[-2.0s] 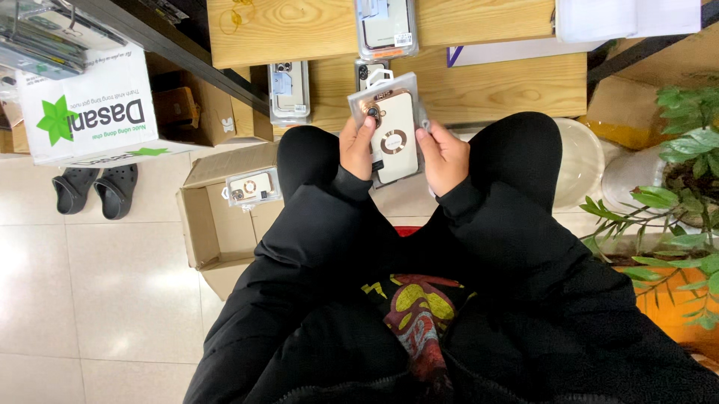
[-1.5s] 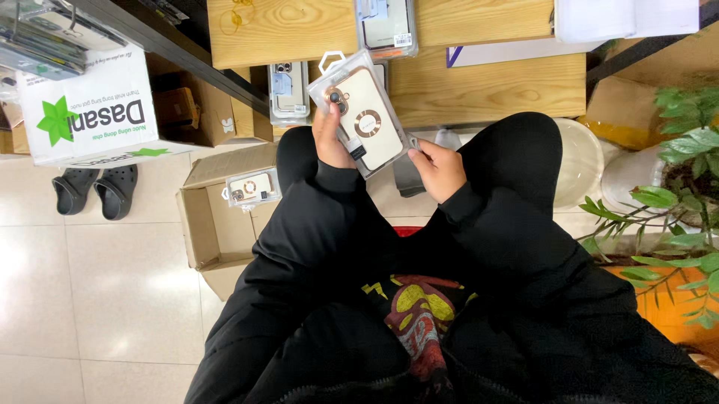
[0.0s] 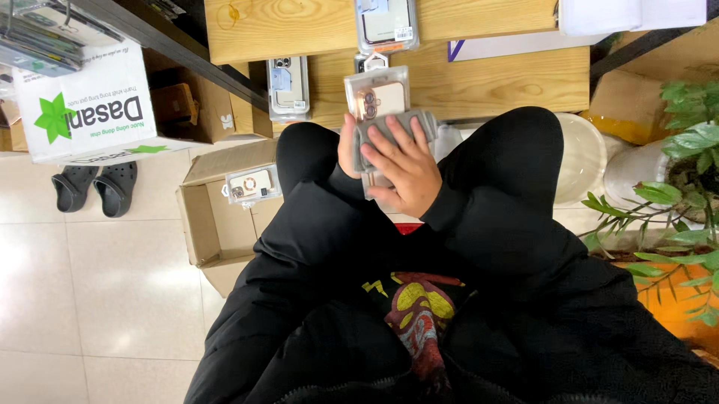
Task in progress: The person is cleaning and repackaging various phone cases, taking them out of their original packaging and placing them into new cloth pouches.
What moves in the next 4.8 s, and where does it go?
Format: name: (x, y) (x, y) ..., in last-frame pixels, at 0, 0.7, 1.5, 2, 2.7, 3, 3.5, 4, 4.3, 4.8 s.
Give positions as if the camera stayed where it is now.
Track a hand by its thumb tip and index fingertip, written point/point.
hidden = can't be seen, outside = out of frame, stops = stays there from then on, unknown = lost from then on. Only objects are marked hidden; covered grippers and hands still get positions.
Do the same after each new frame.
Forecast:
phone case in clear and white IRIS package: (381, 123) (377, 122) (400, 136) (396, 130) (363, 121) (361, 123) (380, 123) (377, 121) (386, 117) (400, 119)
gray cleaning cloth: (393, 137) (414, 150) (419, 108) (408, 120) (381, 169) (383, 187) (403, 157) (399, 160) (406, 153) (419, 145)
left hand: (349, 113)/(391, 103) (366, 117)/(365, 79) (424, 148)/(393, 88) (401, 124)/(381, 81) (358, 100)/(342, 87) (355, 100)/(339, 85) (380, 108)/(354, 85) (377, 107)/(345, 87) (393, 116)/(357, 82) (420, 151)/(381, 79)
right hand: (365, 193)/(360, 144) (427, 147)/(417, 131) (434, 113)/(424, 94) (428, 130)/(409, 115) (399, 175)/(379, 170) (397, 190)/(381, 189) (399, 145)/(401, 125) (399, 150)/(396, 139) (414, 138)/(410, 126) (423, 129)/(422, 126)

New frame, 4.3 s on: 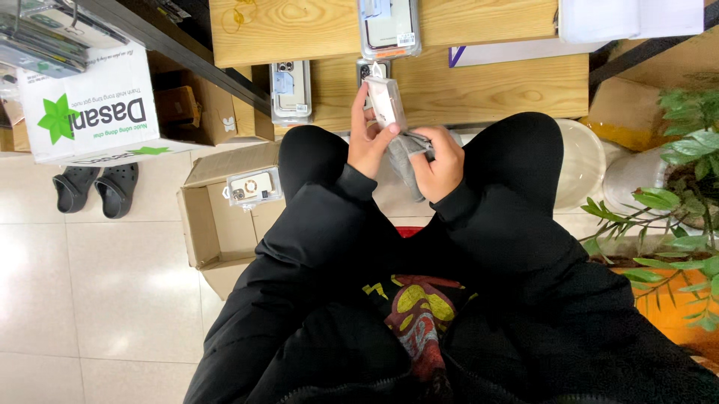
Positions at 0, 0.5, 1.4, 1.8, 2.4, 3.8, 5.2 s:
phone case in clear and white IRIS package: (389, 121) (403, 124) (422, 137) (417, 136) (390, 125) (402, 132) (412, 136)
gray cleaning cloth: (408, 157) (421, 150) (453, 118) (441, 126) (401, 163) (443, 135) (431, 125)
left hand: (396, 121)/(360, 87) (422, 155)/(383, 84) (435, 188)/(422, 105) (434, 180)/(417, 100) (393, 124)/(372, 92) (411, 153)/(388, 85) (414, 167)/(406, 95)
right hand: (417, 142)/(412, 131) (425, 134)/(424, 131) (467, 98)/(468, 94) (444, 108)/(454, 99) (392, 154)/(411, 144) (446, 116)/(451, 113) (432, 131)/(434, 113)

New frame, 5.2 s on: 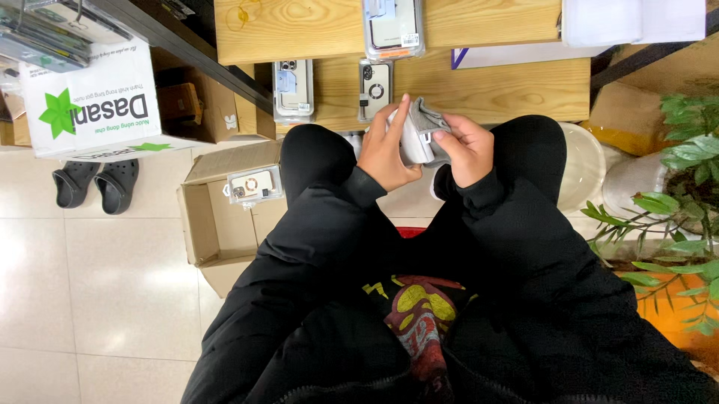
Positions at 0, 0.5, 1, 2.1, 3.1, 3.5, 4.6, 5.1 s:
phone case in clear and white IRIS package: (413, 137) (409, 134) (407, 133) (420, 145) (421, 156) (425, 162) (406, 134) (391, 123)
gray cleaning cloth: (433, 127) (431, 135) (432, 139) (444, 149) (443, 145) (445, 140) (434, 151) (426, 154)
left hand: (415, 168)/(409, 96) (413, 162)/(398, 91) (413, 159)/(393, 87) (420, 175)/(413, 97) (413, 183)/(425, 112) (415, 188)/(429, 127) (409, 162)/(397, 94) (417, 144)/(375, 85)
right hand: (434, 132)/(437, 114) (431, 138)/(432, 126) (433, 142)/(437, 131) (439, 128)/(445, 112) (431, 130)/(439, 119) (435, 128)/(443, 116) (426, 137)/(431, 129) (417, 144)/(425, 134)

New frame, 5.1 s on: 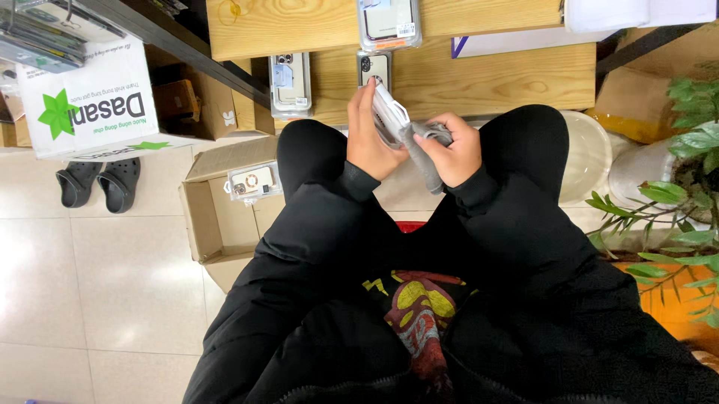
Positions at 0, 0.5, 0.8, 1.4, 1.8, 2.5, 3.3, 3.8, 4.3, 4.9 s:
phone case in clear and white IRIS package: (389, 117) (391, 118) (394, 119) (410, 131) (417, 137) (421, 140) (394, 119) (398, 118) (420, 138) (423, 152)
gray cleaning cloth: (426, 148) (428, 146) (436, 143) (438, 144) (441, 142) (443, 138) (429, 147) (436, 142) (445, 137) (448, 140)
left hand: (416, 138)/(372, 78) (407, 145)/(376, 79) (406, 148)/(376, 80) (413, 160)/(400, 87) (416, 169)/(415, 94) (419, 173)/(420, 98) (408, 148)/(379, 80) (412, 148)/(377, 79) (423, 169)/(411, 93) (419, 183)/(430, 106)
right hand: (416, 138)/(424, 128) (421, 131)/(428, 124) (427, 125)/(434, 119) (428, 127)/(434, 120) (433, 125)/(437, 116) (438, 119)/(442, 114) (419, 133)/(429, 125) (427, 129)/(437, 120) (439, 119)/(449, 114) (434, 123)/(444, 116)

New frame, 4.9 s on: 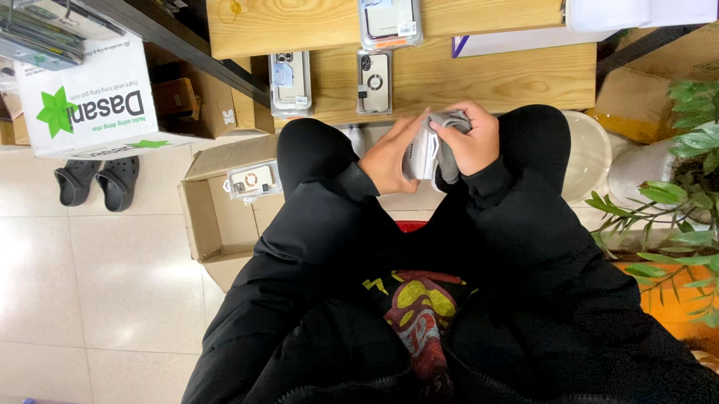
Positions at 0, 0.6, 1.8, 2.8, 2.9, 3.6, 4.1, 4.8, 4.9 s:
phone case in clear and white IRIS package: (422, 150) (426, 153) (411, 126) (409, 182) (408, 176) (400, 145) stops
gray cleaning cloth: (448, 138) (453, 128) (446, 140) (459, 139) (457, 131) (413, 141) (426, 133) (431, 115) (438, 112)
left hand: (419, 181)/(430, 104) (418, 190)/(436, 116) (420, 158)/(397, 88) (392, 143)/(446, 155) (389, 137)/(440, 143) (411, 174)/(407, 97) (410, 174)/(408, 96) (409, 186)/(416, 108) (384, 151)/(416, 105)
right hand: (434, 121)/(444, 114) (447, 108)/(458, 105) (428, 125)/(436, 118) (438, 124)/(448, 125) (453, 99)/(457, 103) (418, 141)/(411, 139) (446, 125)/(430, 114) (450, 117)/(433, 103) (446, 116)/(443, 92)

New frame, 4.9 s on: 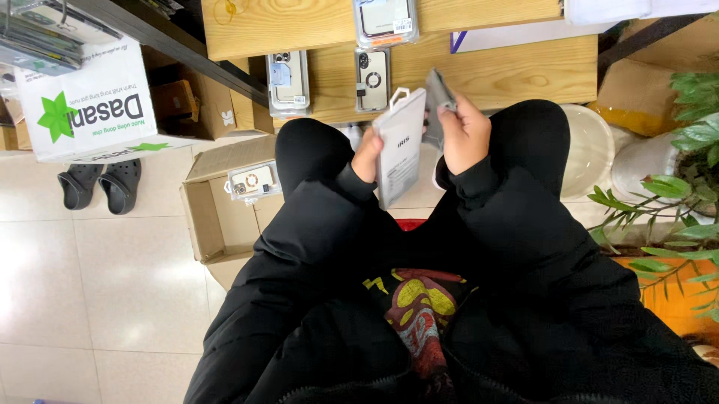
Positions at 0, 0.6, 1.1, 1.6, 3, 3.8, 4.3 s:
phone case in clear and white IRIS package: (401, 148) (385, 148) (370, 124) (362, 125) (349, 129) (377, 143) (356, 124)
gray cleaning cloth: (436, 109) (382, 124) (372, 167) (416, 144) (395, 178) (379, 128) (371, 175)
left hand: (382, 150)/(414, 102) (348, 103)/(396, 93) (318, 91)/(382, 73) (305, 90)/(373, 70) (292, 96)/(344, 70) (342, 104)/(380, 90) (311, 93)/(363, 73)
right hand: (444, 113)/(441, 89) (354, 176)/(358, 119) (350, 210)/(348, 168) (435, 164)/(420, 131) (414, 186)/(399, 161) (350, 180)/(349, 131) (353, 214)/(344, 185)

